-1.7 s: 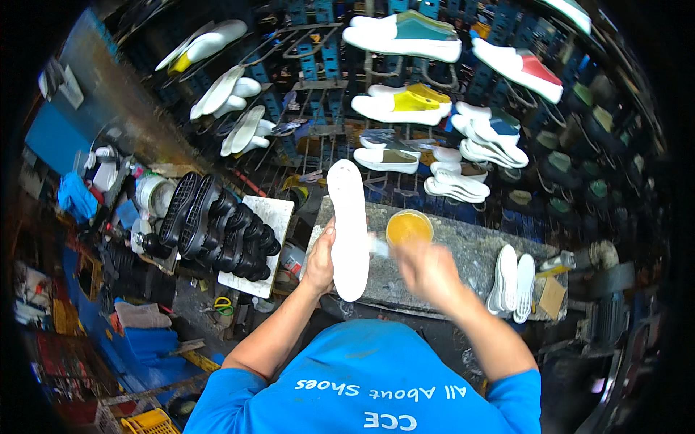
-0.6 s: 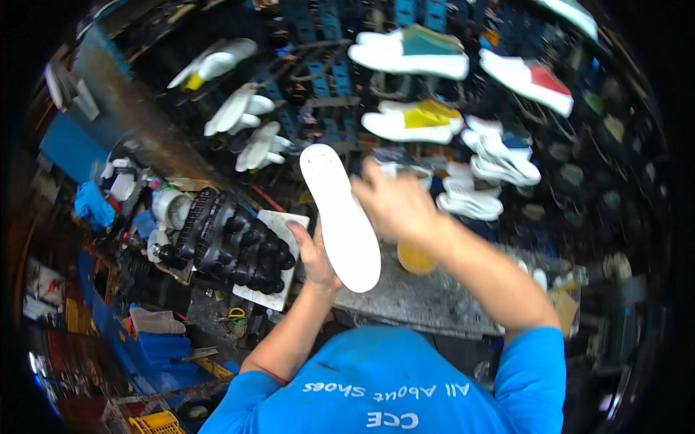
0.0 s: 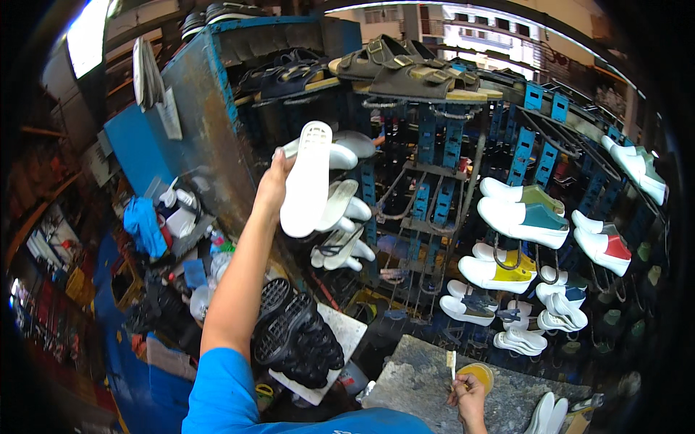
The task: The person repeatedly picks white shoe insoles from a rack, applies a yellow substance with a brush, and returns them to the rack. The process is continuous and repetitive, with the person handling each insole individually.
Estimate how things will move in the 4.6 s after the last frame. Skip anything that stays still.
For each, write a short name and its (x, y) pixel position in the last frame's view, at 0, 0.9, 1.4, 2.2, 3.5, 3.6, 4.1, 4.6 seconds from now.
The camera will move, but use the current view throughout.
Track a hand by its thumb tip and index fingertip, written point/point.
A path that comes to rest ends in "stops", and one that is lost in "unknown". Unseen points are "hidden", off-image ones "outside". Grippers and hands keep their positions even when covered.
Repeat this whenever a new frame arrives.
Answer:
white shoe sole: (307, 180) (323, 135) (307, 138) stops
small white glue brush: (453, 367) (426, 392) (462, 421) outside (478, 381) (484, 379) (456, 415) (456, 412)
white shoe on olive last: (467, 311) (467, 311) (467, 311) (455, 328) (391, 406) stops
left hand: (280, 148)/(306, 159) (348, 142)/(348, 136) (448, 329)/(441, 323) (435, 322)/(427, 313) (396, 422)/(389, 390) (393, 426)/(387, 393) (391, 421)/(383, 394) (395, 422)/(389, 402)
right hand: (455, 381)/(454, 380) (428, 402)/(425, 403) (464, 431)/(464, 431) outside (488, 389)/(487, 387) (491, 393)/(491, 387) (459, 427)/(458, 420) (459, 425)/(458, 420)

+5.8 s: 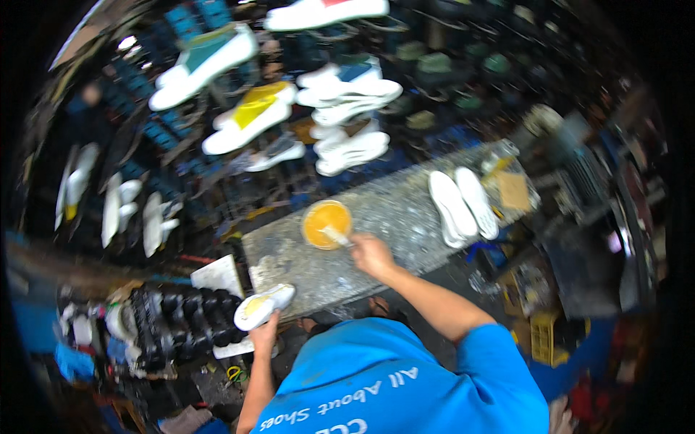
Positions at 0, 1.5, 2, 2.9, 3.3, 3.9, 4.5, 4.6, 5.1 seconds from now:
small white glue brush: (339, 238) (254, 370) (275, 284) (254, 271) (230, 236) (268, 253) (337, 223) (339, 217) (316, 287)
white shoe on olive last: (264, 306) (225, 308) (237, 314) (229, 280) (224, 298) (242, 290) (267, 298) (245, 290) (255, 276)
left hand: (276, 311)/(267, 304) (264, 296)/(213, 266) (295, 310)/(253, 261) (267, 291)/(258, 257) (205, 276)/(229, 250) (219, 260)/(255, 255) (263, 301)/(290, 291) (262, 315)/(267, 298) (282, 309)/(260, 281)
right hand: (354, 243)/(352, 238) (274, 331)/(260, 333) (306, 280)/(292, 277) (275, 272)/(265, 269) (263, 232)/(254, 227) (285, 253)/(285, 249) (353, 219)/(351, 219) (359, 217)/(353, 215) (339, 290)/(329, 287)

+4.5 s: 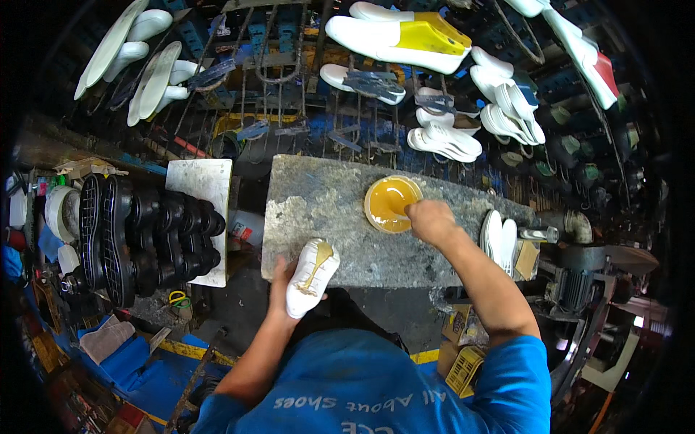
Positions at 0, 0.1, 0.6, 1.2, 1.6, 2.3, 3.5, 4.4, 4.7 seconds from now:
small white glue brush: (403, 207) (412, 204) (387, 293) (444, 314) (466, 324) (447, 322) (389, 287) (422, 270) (480, 222)
white shoe on olive last: (312, 277) (301, 268) (355, 271) (446, 309) (446, 335) (427, 328) (258, 80) (261, 73) (261, 73)
white shoe on gray-green last: (363, 84) (363, 84) (363, 84) (363, 84) (363, 84) (363, 84) (363, 84) (346, 140) (410, 271)
left hand: (278, 257)/(309, 252) (284, 287)/(286, 256) (334, 302)/(332, 266) (399, 329)/(434, 298) (423, 354)/(423, 303) (387, 341)/(384, 293) (229, 81)/(216, 87) (312, 173)/(307, 133) (347, 288)/(371, 249)
right hand: (424, 216)/(419, 212) (435, 221)/(429, 213) (410, 305)/(403, 299) (468, 311)/(466, 312) (484, 315)/(479, 312) (475, 311)/(470, 306) (391, 305)/(389, 301) (428, 285)/(424, 283) (479, 246)/(474, 236)

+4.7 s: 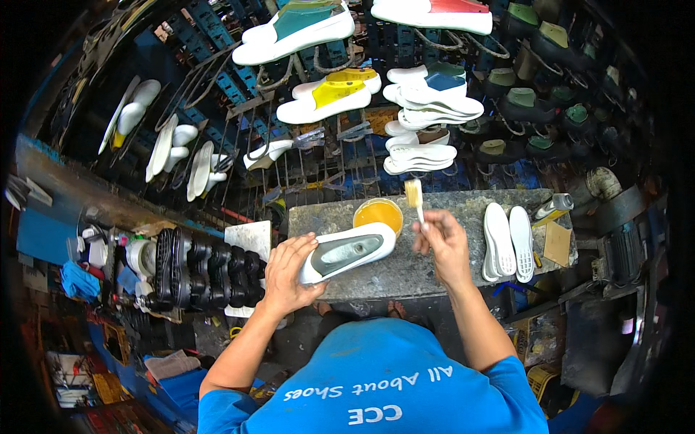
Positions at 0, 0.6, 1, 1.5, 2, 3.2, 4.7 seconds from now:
small white glue brush: (418, 205) (398, 207) (369, 229) (391, 244) (359, 243) (307, 268) (327, 301)
white shoe on gray-green last: (345, 252) (347, 272) (304, 259) (300, 280) (290, 270) stops
left hand: (318, 279)/(315, 241) (306, 296)/(327, 258) (307, 276)/(308, 252) (316, 295)/(310, 280) (314, 285)/(276, 257) (321, 294)/(284, 239) (269, 241)/(305, 237)
right hand: (424, 225)/(420, 219) (397, 222)/(397, 215) (387, 238)/(385, 233) (411, 245)/(405, 238) (376, 261)/(370, 255) (333, 281)/(321, 272) (345, 280)/(340, 280)

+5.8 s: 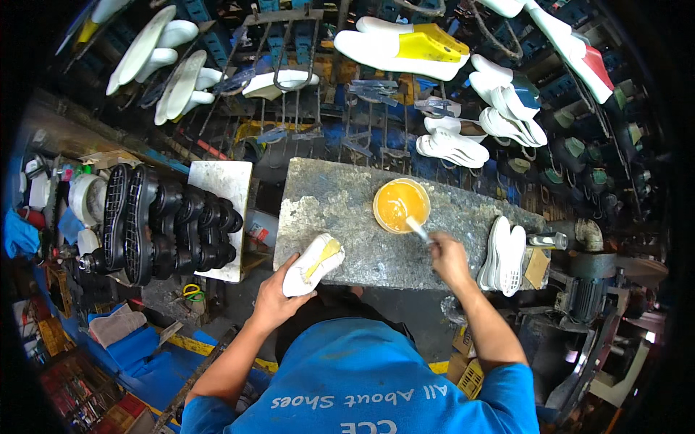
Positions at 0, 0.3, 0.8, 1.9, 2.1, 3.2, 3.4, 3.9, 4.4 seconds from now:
small white glue brush: (419, 230) (400, 270) (470, 277) (452, 335) (433, 313) (419, 235) (413, 247) (414, 260) (434, 282)
white shoe on gray-green last: (314, 265) (354, 272) (450, 320) (445, 339) (450, 347) (275, 125) (278, 102) stops
left hand: (312, 298)/(295, 254) (338, 304)/(331, 265) (399, 337)/(426, 319) (414, 358)/(422, 295) (406, 357)/(411, 303) (253, 130)/(252, 128) (258, 104)/(256, 103) (254, 108)/(248, 111) (326, 45)/(336, 55)
right hand: (442, 237)/(439, 228) (419, 290)/(413, 279) (482, 295)/(481, 285) (482, 322)/(475, 320) (478, 308)/(468, 305) (426, 252)/(424, 253) (420, 262)/(416, 262) (420, 276)/(417, 276) (435, 300)/(433, 297)

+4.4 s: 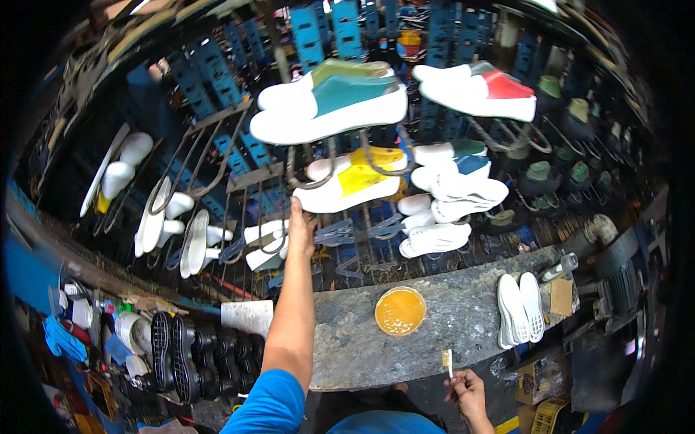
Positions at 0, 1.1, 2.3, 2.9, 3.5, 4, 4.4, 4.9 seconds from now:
small white glue brush: (448, 365) (420, 326) (391, 363) (382, 431) (381, 406) (375, 391) outside (347, 371)
white shoe on yellow last: (347, 190) (366, 368) (346, 406) (354, 422) (364, 419) (370, 409) (349, 399) outside
left hand: (293, 197)/(308, 198) (343, 361)/(342, 330) (313, 383)/(321, 351) (342, 391)/(325, 358) (384, 416)/(356, 372) (392, 419)/(379, 382) (372, 409)/(359, 370) (318, 423)/(326, 363)
right hand: (453, 379)/(450, 377) (417, 338)/(414, 329) (412, 379)/(406, 372) (399, 424)/(391, 427) (412, 405)/(405, 403) (416, 383)/(407, 383) (403, 417)/(392, 417) (386, 376)/(382, 374)

